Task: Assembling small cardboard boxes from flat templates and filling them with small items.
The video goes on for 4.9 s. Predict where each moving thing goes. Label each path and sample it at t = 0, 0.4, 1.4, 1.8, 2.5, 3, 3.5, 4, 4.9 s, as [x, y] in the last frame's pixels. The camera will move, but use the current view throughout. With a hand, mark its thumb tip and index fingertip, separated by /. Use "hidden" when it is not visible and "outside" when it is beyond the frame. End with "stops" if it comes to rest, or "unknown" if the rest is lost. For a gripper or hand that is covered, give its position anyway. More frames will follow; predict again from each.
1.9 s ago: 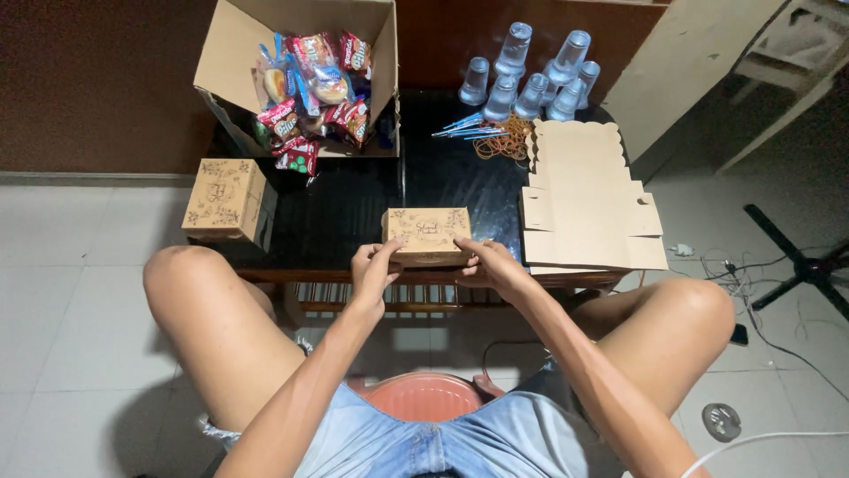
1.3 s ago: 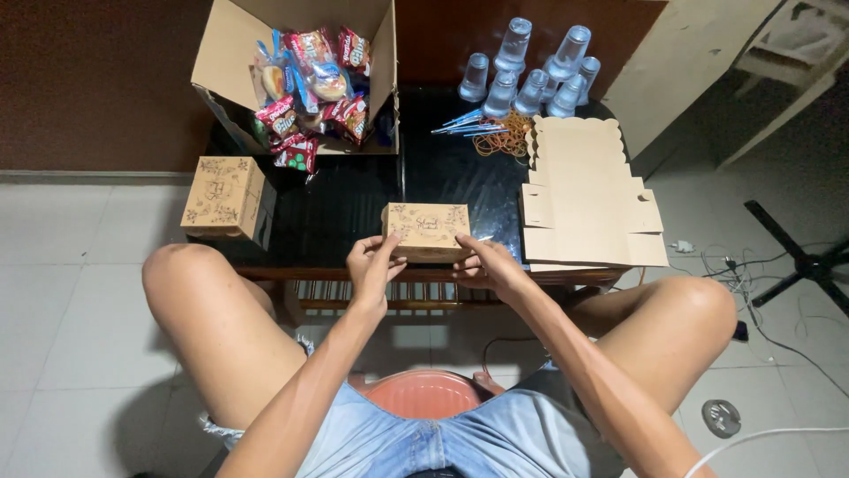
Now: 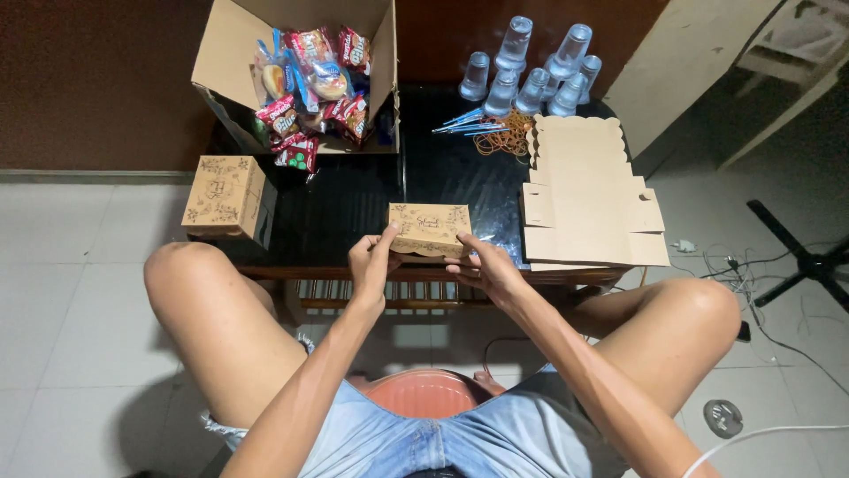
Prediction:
small brown floral-printed cardboard box: [428, 230] [428, 229] [427, 229] [427, 228] [426, 228] [432, 229] [435, 245] stops
left hand: [398, 225]/[391, 242] [399, 225]/[388, 241] [396, 238]/[384, 239] [403, 237]/[380, 208] [427, 243]/[420, 211] [423, 231]/[416, 203] [426, 248]/[406, 240] [438, 248]/[410, 207] [423, 230]/[416, 196]
right hand: [458, 231]/[463, 243] [458, 230]/[463, 241] [453, 238]/[462, 247] [452, 237]/[474, 217] [427, 259]/[434, 215] [432, 253]/[456, 216] [446, 249]/[480, 234] [445, 234]/[463, 206] [457, 220]/[455, 201]

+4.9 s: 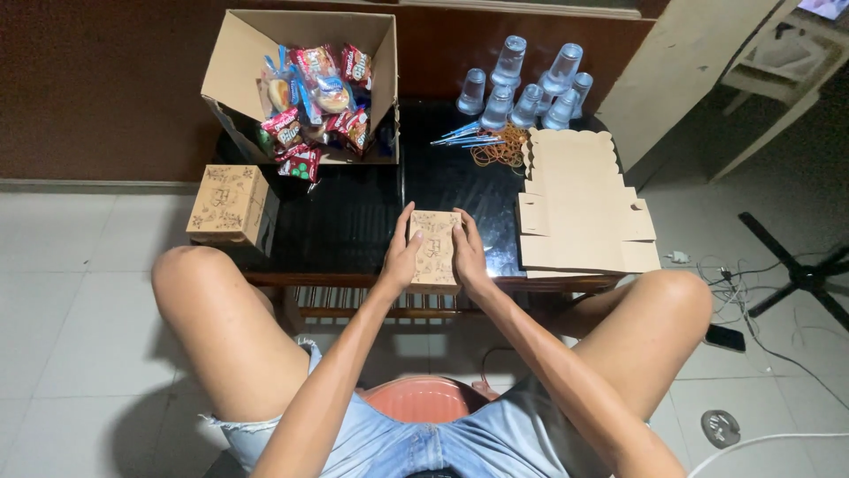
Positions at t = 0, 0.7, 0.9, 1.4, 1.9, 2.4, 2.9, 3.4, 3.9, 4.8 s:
orange rubber band: hidden hidden hidden hidden hidden hidden hidden [483, 156] [501, 170] hidden
left hand: [422, 237]/[415, 205] [434, 242]/[409, 208] [433, 252]/[406, 216] [427, 237]/[405, 215] [427, 239]/[407, 224] [431, 245]/[407, 221] [436, 246]/[414, 223] [435, 244]/[415, 224] [425, 235]/[413, 223] [417, 241]/[415, 222]
right hand: [455, 227]/[453, 209] [441, 229]/[452, 203] [443, 229]/[452, 204] [441, 229]/[452, 207] [444, 232]/[446, 216] [460, 201]/[455, 203] [488, 177]/[486, 166] [494, 150]/[499, 149] [498, 152]/[497, 152] [458, 220]/[455, 220]

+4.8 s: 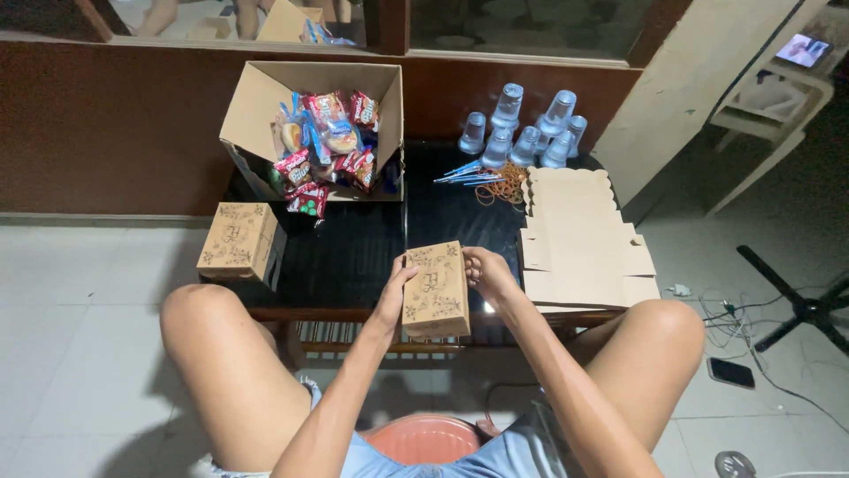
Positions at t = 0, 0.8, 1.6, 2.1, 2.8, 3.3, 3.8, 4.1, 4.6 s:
small brown floral-printed cardboard box: [435, 288] [435, 299] [424, 307] [444, 329] [412, 284] [415, 271] [439, 268] [455, 255] [467, 243]
orange rubber band: hidden hidden hidden [446, 277] [442, 255] [420, 256] [438, 254] [455, 245] [468, 233]
left hand: [423, 273]/[421, 254] [422, 282]/[430, 256] [419, 280]/[432, 253] [455, 299]/[449, 279] [409, 256]/[384, 234] [406, 253]/[390, 221] [429, 251]/[411, 224] [437, 259]/[424, 235] [416, 252]/[418, 241]
right hand: [462, 252]/[459, 252] [449, 257]/[443, 259] [446, 264]/[443, 270] [447, 263]/[448, 272] [454, 258]/[463, 270] [434, 264]/[444, 263] [435, 260]/[443, 260] [451, 248]/[459, 249] [469, 236]/[481, 237]

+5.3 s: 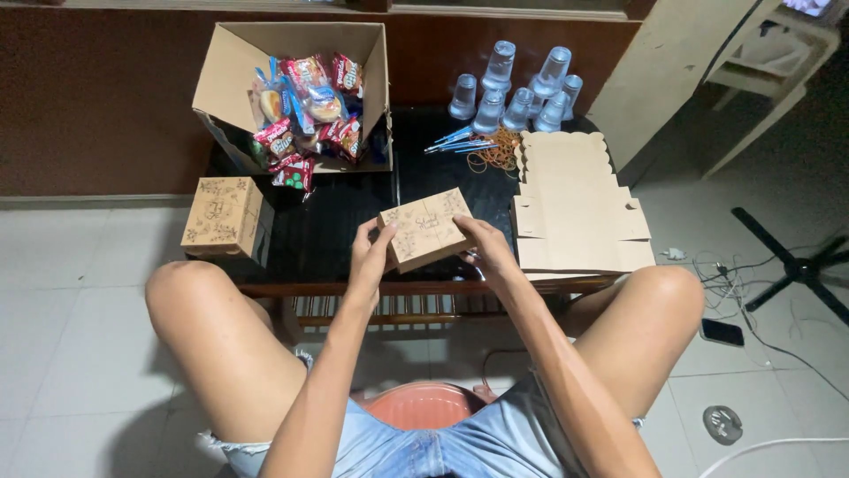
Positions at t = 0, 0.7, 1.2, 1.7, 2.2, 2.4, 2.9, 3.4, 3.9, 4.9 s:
small brown floral-printed cardboard box: [427, 228] [424, 240] [425, 238] [422, 255] [408, 252] [379, 233] [199, 185] [202, 187] stops
left hand: [399, 224]/[386, 220] [390, 230]/[377, 213] [408, 237]/[389, 215] [401, 260]/[377, 244] [393, 259]/[364, 238] [360, 242]/[328, 226] [200, 201]/[150, 219] [201, 198]/[159, 220] [234, 210]/[156, 222] [410, 281]/[389, 213]
right hand: [456, 216]/[461, 222] [447, 238]/[464, 235] [449, 239]/[460, 221] [449, 245]/[450, 234] [440, 238]/[436, 232] [428, 235]/[420, 234] [431, 242]/[440, 234] [433, 244]/[442, 237] [433, 244]/[441, 236] [417, 283]/[418, 242]

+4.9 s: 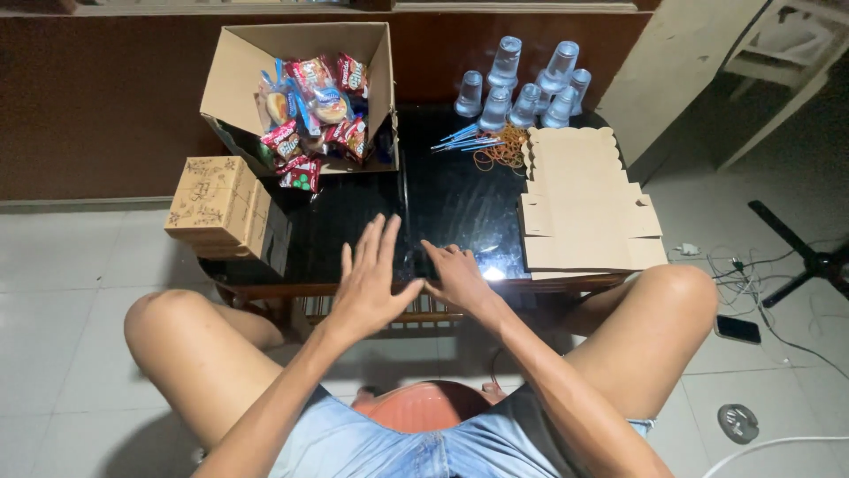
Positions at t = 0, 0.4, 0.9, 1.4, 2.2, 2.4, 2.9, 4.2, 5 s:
flat scalloped cardboard box template: [586, 200] [586, 200] [588, 198] [587, 190] [588, 191] [593, 179] [568, 160] [448, 221] [444, 222]
left hand: [416, 282]/[393, 214] [414, 282]/[418, 230] [448, 297]/[455, 250] [370, 431]/[361, 385] [272, 299]/[257, 273] [343, 304]/[339, 266] [446, 284]/[444, 249] [388, 232]/[375, 224] [429, 266]/[413, 272]
right hand: [423, 283]/[424, 242] [494, 249]/[499, 207] [547, 262]/[541, 235] [569, 234]/[556, 231] [596, 237]/[594, 242] [604, 220]/[601, 213] [570, 200]/[565, 190] [445, 289]/[444, 279] [456, 290]/[452, 276]

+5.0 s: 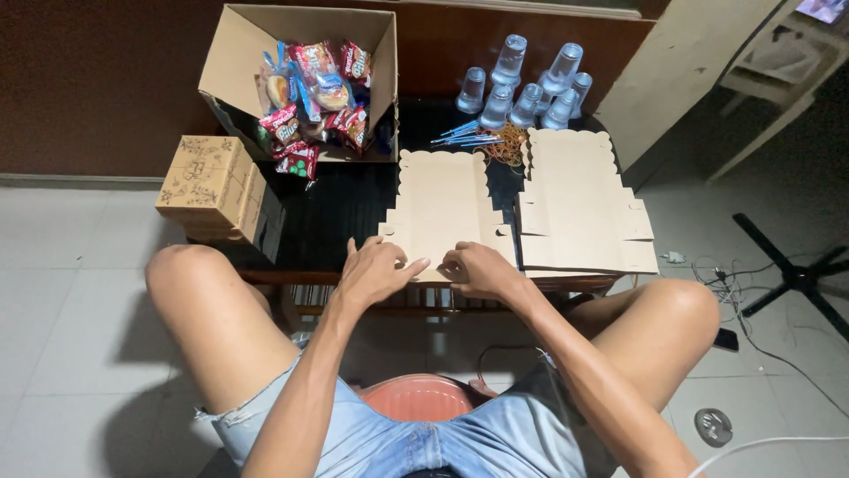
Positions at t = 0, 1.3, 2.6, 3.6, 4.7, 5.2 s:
left hand: [427, 259]/[409, 265] [446, 299]/[443, 251] [442, 315]/[448, 259] [416, 274]/[417, 225] [394, 242]/[384, 234] [405, 229]/[406, 189]
right hand: [452, 285]/[448, 271] [480, 240]/[484, 224] [441, 322]/[460, 249] [448, 261]/[447, 229] [495, 200]/[472, 230] [471, 223]/[474, 229]

